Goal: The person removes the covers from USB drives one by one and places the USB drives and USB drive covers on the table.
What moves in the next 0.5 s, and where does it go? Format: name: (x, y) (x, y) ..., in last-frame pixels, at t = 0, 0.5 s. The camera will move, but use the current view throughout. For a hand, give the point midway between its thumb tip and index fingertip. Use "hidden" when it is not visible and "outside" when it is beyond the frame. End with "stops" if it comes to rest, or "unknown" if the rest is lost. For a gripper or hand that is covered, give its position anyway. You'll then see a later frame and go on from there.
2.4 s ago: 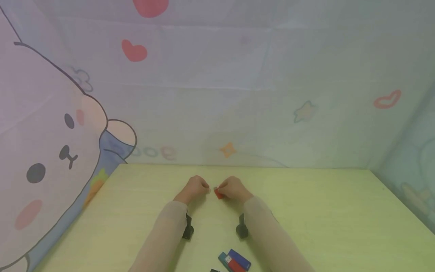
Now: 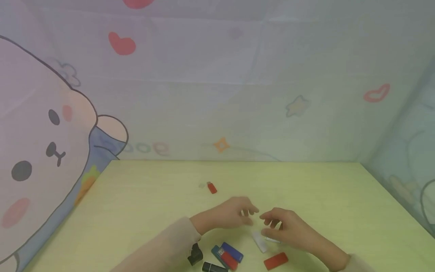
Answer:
right hand: (257, 218) (255, 228)

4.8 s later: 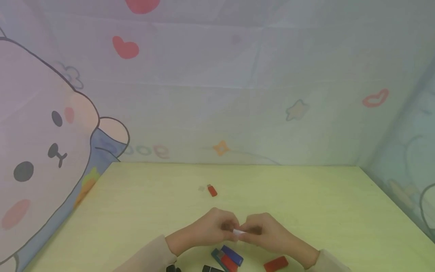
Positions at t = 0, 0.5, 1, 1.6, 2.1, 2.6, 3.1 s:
white USB drive: (242, 233) (242, 234) (244, 229) (249, 217) (252, 199) (251, 183) (248, 170)
white USB cover: (236, 232) (236, 232) (236, 226) (234, 214) (233, 199) (231, 188) (230, 174)
left hand: (237, 231) (236, 231) (235, 224) (234, 212) (233, 198) (231, 186) (230, 173)
right hand: (234, 230) (234, 230) (236, 224) (241, 212) (245, 196) (246, 181) (243, 168)

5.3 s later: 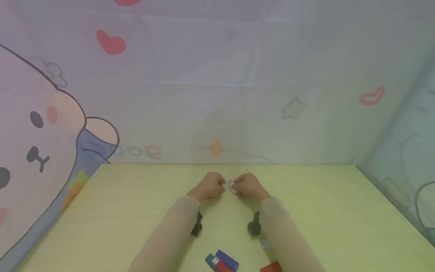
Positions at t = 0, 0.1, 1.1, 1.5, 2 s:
right hand: (231, 184) (230, 185) (232, 186) (232, 185) (238, 174)

